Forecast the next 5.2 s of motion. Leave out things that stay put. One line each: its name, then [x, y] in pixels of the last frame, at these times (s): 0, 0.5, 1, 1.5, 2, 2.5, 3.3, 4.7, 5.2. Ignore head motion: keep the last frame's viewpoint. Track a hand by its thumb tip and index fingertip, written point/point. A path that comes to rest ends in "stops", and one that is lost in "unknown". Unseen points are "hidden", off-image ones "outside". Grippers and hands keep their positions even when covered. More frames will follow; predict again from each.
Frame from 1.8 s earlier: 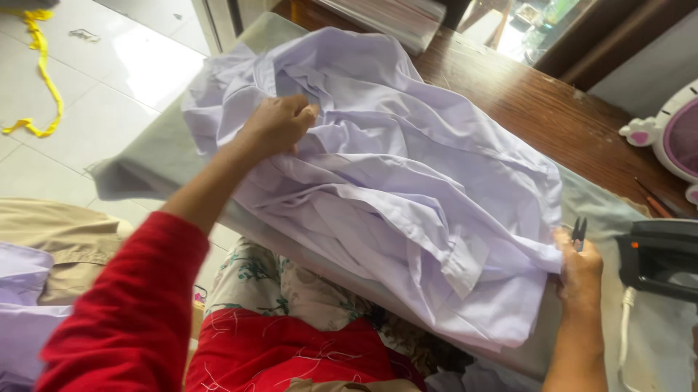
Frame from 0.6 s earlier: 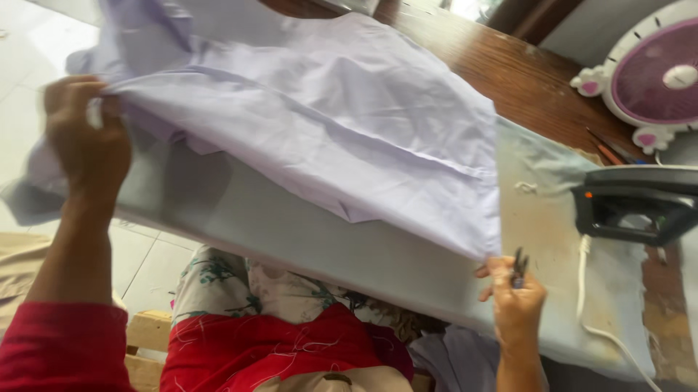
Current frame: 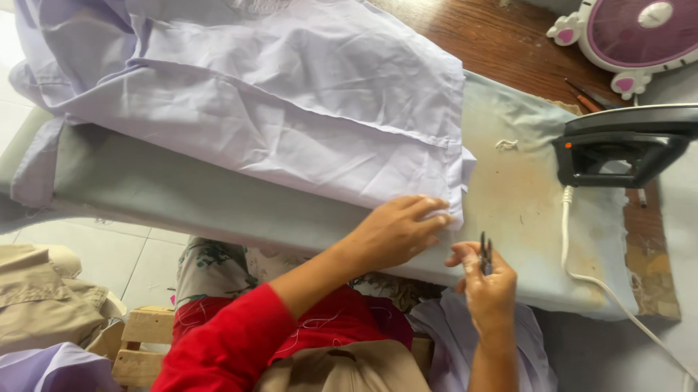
lavender shirt: [256, 98] [245, 82] [222, 73] [254, 74] [299, 82] [272, 83] [256, 84] stops
black thread snips: [485, 255] [410, 287] [448, 223] [443, 234] [440, 232] [457, 223] [455, 203] [456, 220] [436, 221]
left hand: [435, 242]/[448, 224] [421, 212]/[421, 217] [418, 219]/[422, 215] [418, 213]/[420, 208] [423, 223]/[425, 219] [412, 216]/[416, 213] [423, 218]/[417, 219] [421, 217]/[419, 214] [418, 208]/[409, 206]
right hand: [462, 254]/[456, 254] [395, 293]/[402, 297] [439, 228]/[440, 226] [438, 247]/[448, 238] [439, 241]/[446, 237] [436, 227]/[445, 229] [440, 215]/[439, 222] [450, 230]/[454, 213] [435, 235]/[439, 217]

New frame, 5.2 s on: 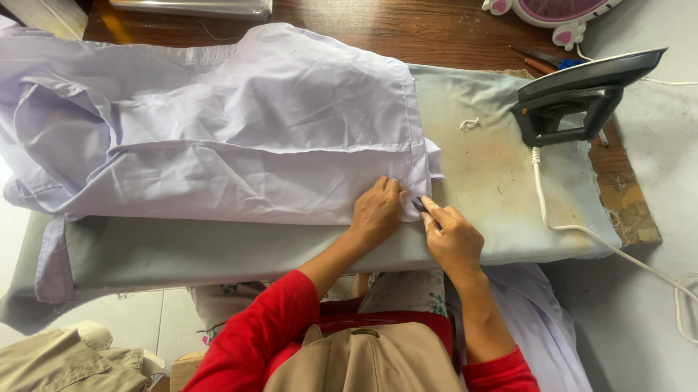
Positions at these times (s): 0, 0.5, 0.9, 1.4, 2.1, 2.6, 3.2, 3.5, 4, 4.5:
black thread snips: [423, 209] [419, 203] [461, 181] [453, 170] [403, 173] [399, 173] [401, 175] [443, 174] [419, 155] [467, 184]
left hand: [405, 201]/[396, 201] [410, 204]/[403, 204] [417, 222]/[419, 222] [402, 170]/[399, 172] [396, 164]/[393, 162] [397, 164]/[394, 163] [397, 166]/[393, 164] [394, 166]/[391, 167] [401, 211]/[396, 207] [400, 210]/[394, 207]
right hand: [426, 222]/[425, 205] [424, 216]/[422, 208] [451, 188]/[447, 186] [445, 173]/[433, 177] [406, 192]/[409, 175] [404, 193]/[405, 177] [405, 192]/[404, 177] [431, 179]/[443, 170] [426, 179]/[429, 170] [449, 192]/[440, 205]

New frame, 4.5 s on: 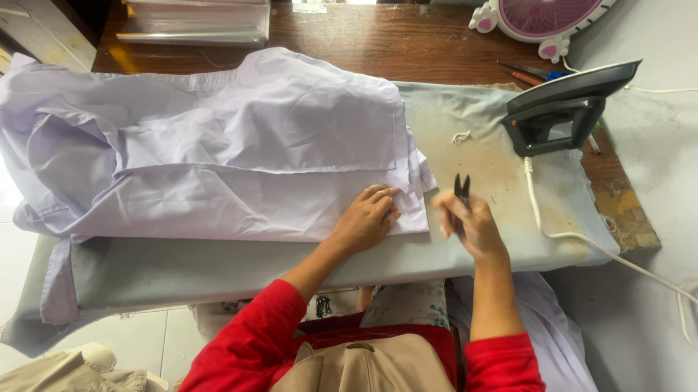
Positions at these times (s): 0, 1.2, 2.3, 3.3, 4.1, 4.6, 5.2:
black thread snips: [461, 193] [441, 189] [463, 215] [457, 221] [455, 195] [433, 194] [438, 189]
left hand: [398, 221]/[392, 218] [417, 228]/[412, 224] [424, 232]/[426, 223] [416, 225]/[412, 222] [427, 197]/[424, 197] [424, 188]/[418, 189] [423, 187]/[418, 188]
right hand: [444, 201]/[436, 215] [437, 196]/[441, 198] [457, 230]/[455, 240] [445, 236]/[447, 246] [456, 210]/[461, 196] [442, 210]/[440, 196] [444, 204]/[442, 190]

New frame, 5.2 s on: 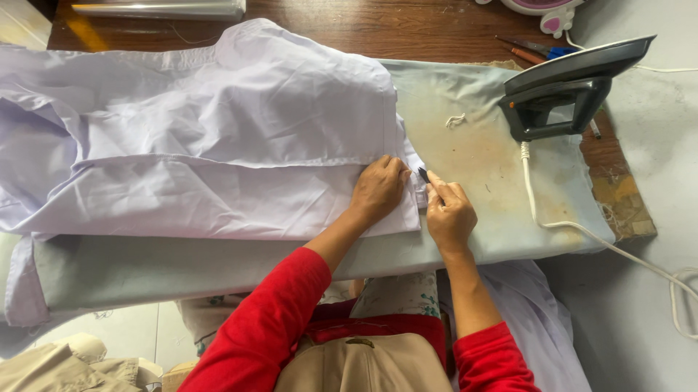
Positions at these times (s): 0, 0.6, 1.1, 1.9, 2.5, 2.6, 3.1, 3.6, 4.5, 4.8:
black thread snips: [425, 177] [421, 181] [463, 189] [432, 192] [439, 187] [437, 190] [448, 183] [434, 196] [434, 183] [460, 181]
left hand: [410, 176]/[404, 177] [406, 177]/[402, 177] [409, 256]/[406, 250] [416, 211]/[417, 180] [414, 212]/[412, 180] [414, 212]/[413, 181] [415, 205]/[418, 185] [417, 182]/[412, 183] [415, 181]/[412, 182] [383, 226]/[377, 235]
right hand: [432, 194]/[430, 180] [429, 198]/[425, 184] [445, 185]/[458, 176] [441, 209]/[437, 198] [435, 201]/[434, 184] [435, 205]/[435, 188] [445, 195]/[450, 179] [434, 210]/[434, 194] [434, 199]/[435, 184] [454, 190]/[463, 173]

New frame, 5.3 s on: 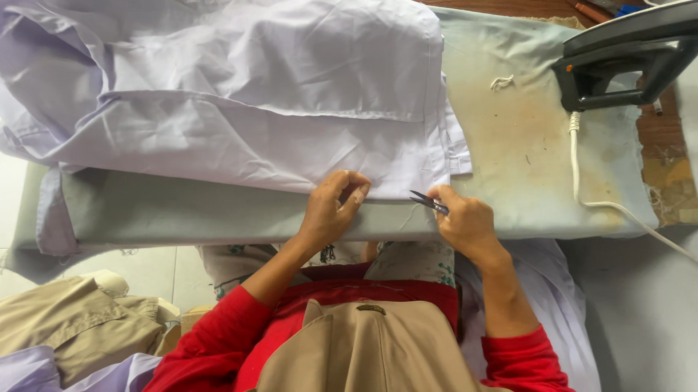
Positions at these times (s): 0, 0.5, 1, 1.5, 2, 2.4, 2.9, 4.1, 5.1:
lavender shirt: [234, 96] [234, 96] [235, 97] [239, 110] [272, 113] [290, 133] [290, 138] [294, 152] [290, 147]
black thread snips: [429, 203] [436, 240] [429, 168] [484, 103] [514, 96] [537, 87] [432, 100] [258, 159] [262, 172]
left hand: [367, 197]/[367, 190] [368, 202]/[370, 194] [367, 203]/[370, 194] [353, 177]/[351, 171] [195, 118]/[172, 143] [292, 159]/[270, 166] [192, 176]/[159, 148] [193, 176]/[160, 146] [259, 204]/[254, 194]
right hand: [440, 213]/[434, 206] [429, 251]/[430, 243] [438, 183]/[432, 174] [461, 114]/[456, 108] [505, 101]/[508, 99] [539, 89]/[533, 64] [433, 107]/[435, 98] [278, 173]/[271, 162] [258, 194]/[263, 202]

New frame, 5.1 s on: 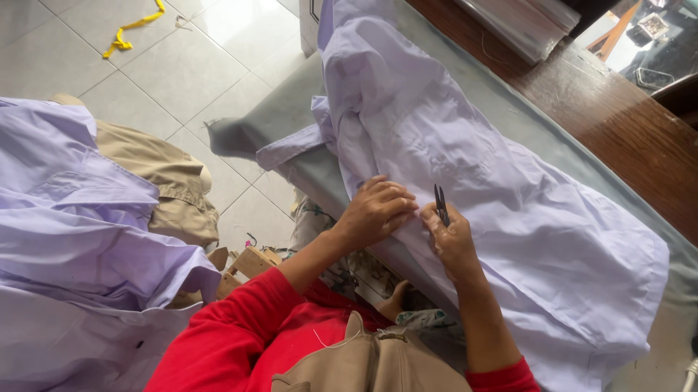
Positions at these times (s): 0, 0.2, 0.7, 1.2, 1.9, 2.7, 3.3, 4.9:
lavender shirt: [464, 201] [469, 200] [464, 203] [460, 200] [468, 201] [463, 202] [463, 202] [470, 224]
black thread snips: [441, 205] [440, 208] hidden hidden [417, 222] [447, 197] [527, 280] hidden
left hand: [414, 222]/[418, 213] [411, 219]/[413, 215] [407, 214]/[406, 214] [406, 206]/[401, 207] [409, 201]/[403, 206] [358, 279]/[355, 285] [354, 227]/[356, 227] [347, 175]/[342, 153]

